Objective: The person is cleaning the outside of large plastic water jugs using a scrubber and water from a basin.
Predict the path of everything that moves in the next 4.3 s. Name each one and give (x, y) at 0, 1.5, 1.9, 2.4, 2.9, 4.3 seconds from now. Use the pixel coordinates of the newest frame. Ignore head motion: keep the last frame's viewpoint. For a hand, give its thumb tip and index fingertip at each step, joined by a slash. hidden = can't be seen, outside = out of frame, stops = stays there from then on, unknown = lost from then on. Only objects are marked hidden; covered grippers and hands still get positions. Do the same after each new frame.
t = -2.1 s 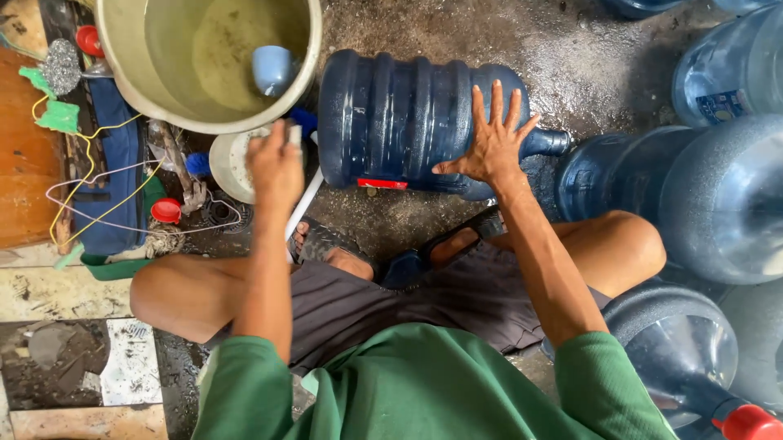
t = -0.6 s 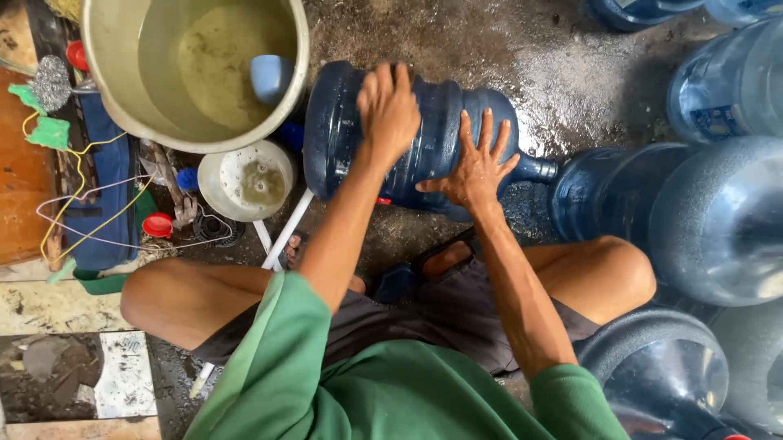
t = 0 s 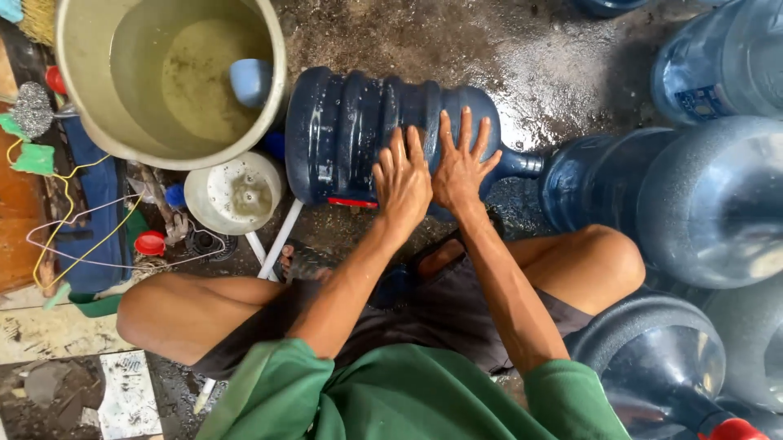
dark blue water jug with red label: (398, 142) (395, 137) (391, 135) (405, 127) (409, 123) (405, 113)
small scrubbing pad: (404, 144) (441, 153) (226, 195) hidden hidden hidden
light blue plastic dipper: (251, 82) (251, 82) (251, 82) (236, 43) (266, 60) (421, 20)
left hand: (424, 154)/(412, 120) (441, 181)/(439, 150) (237, 200)/(215, 187) (241, 25)/(212, 30) (265, 72)/(234, 71) (407, 42)/(389, 9)
right hand: (428, 167)/(446, 116) (442, 177)/(506, 109) (430, 159)/(486, 86) (417, 117)/(453, 65) (412, 138)/(450, 80) (380, 101)/(387, 80)

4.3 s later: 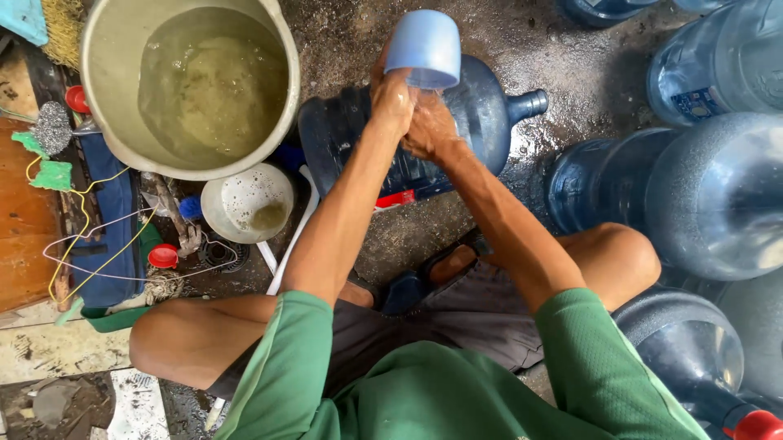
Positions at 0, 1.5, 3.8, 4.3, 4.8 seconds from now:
dark blue water jug with red label: (410, 134) (432, 114) (365, 124) (458, 115) (372, 153)
light blue plastic dipper: (423, 50) (211, 102) stops
left hand: (411, 69)/(392, 41) (306, 185)/(336, 171) (224, 202)/(238, 154) (194, 176)/(218, 121) (323, 109)/(317, 101)
right hand: (386, 124)/(391, 105) (534, 52)/(552, 32) unknown

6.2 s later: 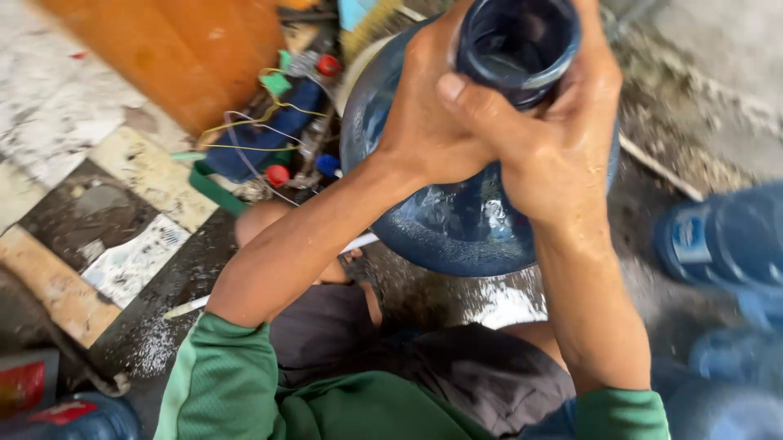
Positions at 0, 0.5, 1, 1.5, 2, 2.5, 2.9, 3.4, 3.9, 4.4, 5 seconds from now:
dark blue water jug with red label: (471, 165) outside outside outside (13, 209) (28, 216) (72, 204) stops
frosted blue water jug: (716, 409) (716, 409) (716, 409) (716, 409) (716, 409) (716, 409) (716, 409) (716, 409) (716, 409) (716, 409) outside
left hand: (533, 112)/(531, 28) (202, 135)/(18, 41) outside (11, 172)/outside (34, 155)/outside (30, 147)/outside (86, 181)/outside (189, 211)/(186, 195) (621, 385)/(637, 383) outside outside
right hand: (446, 95)/(499, 7) (54, 185)/outside outside outside outside outside (113, 152)/(127, 102) (473, 131)/(472, 119) outside outside outside

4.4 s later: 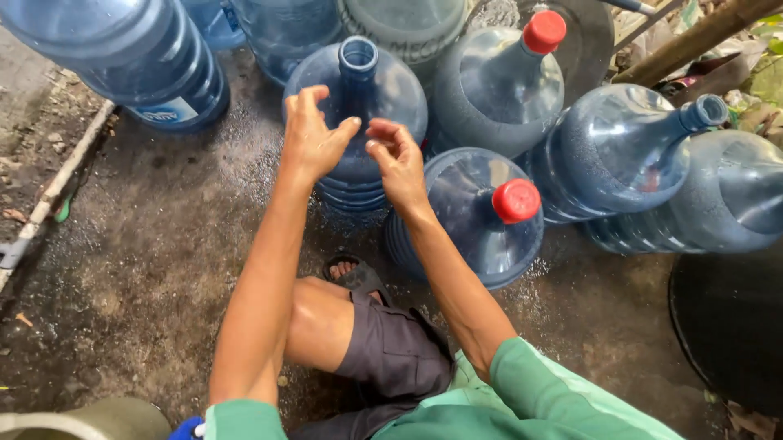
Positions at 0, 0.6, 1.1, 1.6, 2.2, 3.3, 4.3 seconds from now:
frosted blue water jug: (355, 128) (356, 109) (280, 176) (115, 410) outside outside outside
left hand: (352, 122)/(328, 95) (392, 86)/(368, 50) (318, 161)/(289, 107) outside outside outside outside
right hand: (367, 142)/(368, 121) (341, 86)/(359, 46) (274, 145)/(288, 116) (69, 340)/(83, 315) outside outside outside

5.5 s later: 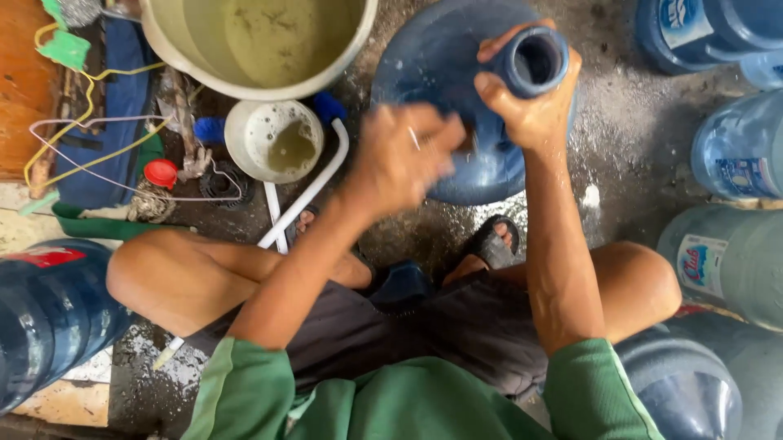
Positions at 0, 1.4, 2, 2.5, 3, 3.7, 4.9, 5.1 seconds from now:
frosted blue water jug: (471, 104) (466, 104) (475, 97) (461, 98) (452, 109) (452, 106) (467, 100) (478, 106)
small scrubbing pad: (460, 134) (472, 136) (450, 172) (374, 115) (354, 103) (394, 151) (432, 158) (464, 166)
left hand: (455, 146)/(456, 131) (476, 169)/(482, 161) (444, 171)/(439, 147) (386, 138)/(366, 105) (359, 129)/(343, 101) (416, 177)/(379, 150) (429, 169)/(441, 154) (441, 162)/(445, 139)
right hand: (481, 82)/(497, 50) (460, 98)/(483, 62) (493, 70)/(502, 48) (491, 71)/(503, 47) (494, 79)/(505, 55) (492, 77)/(502, 53) (486, 59)/(504, 40) (496, 58)/(516, 40)

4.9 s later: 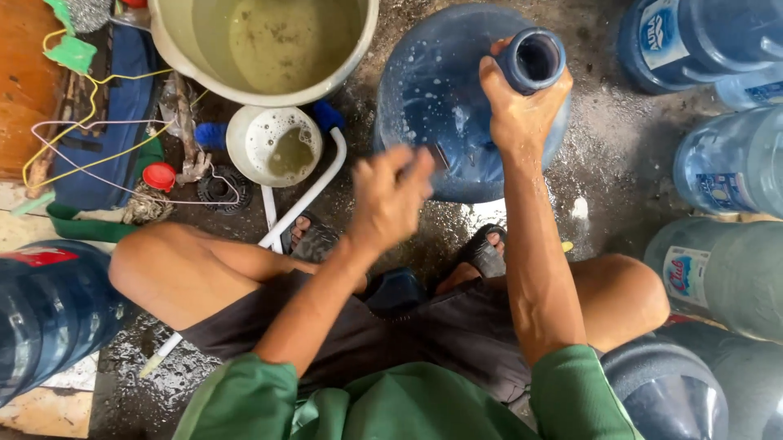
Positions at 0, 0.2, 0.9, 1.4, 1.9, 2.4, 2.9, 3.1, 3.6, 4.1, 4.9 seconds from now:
frosted blue water jug: (469, 104) (479, 109) (496, 128) (510, 118) (526, 98) (535, 98) (523, 102) (527, 97) (530, 85) (528, 85) (535, 96)
small scrubbing pad: (434, 159) (465, 164) (480, 170) (464, 105) (504, 58) (500, 70) (514, 136) (501, 21) (517, 40) (512, 111) (483, 102)
left hand: (430, 170)/(443, 153) (443, 161)/(448, 137) (458, 161)/(476, 148) (455, 135)/(490, 122) (491, 96)/(509, 57) (496, 105)/(498, 63) (504, 135)/(510, 102) (498, 71)/(499, 31) (515, 91)/(522, 53) (518, 122)/(502, 79) (482, 118)/(468, 66)
right hand: (487, 66)/(503, 50) (496, 65)/(514, 50) (509, 97)/(527, 71) (538, 64)/(561, 48) (647, 25)/(664, 11) (664, 26)/(675, 12) (666, 43)/(672, 25) (664, 44)/(673, 26) (683, 22)/(688, 17) (706, 40)/(708, 40) (636, 48)/(655, 44)

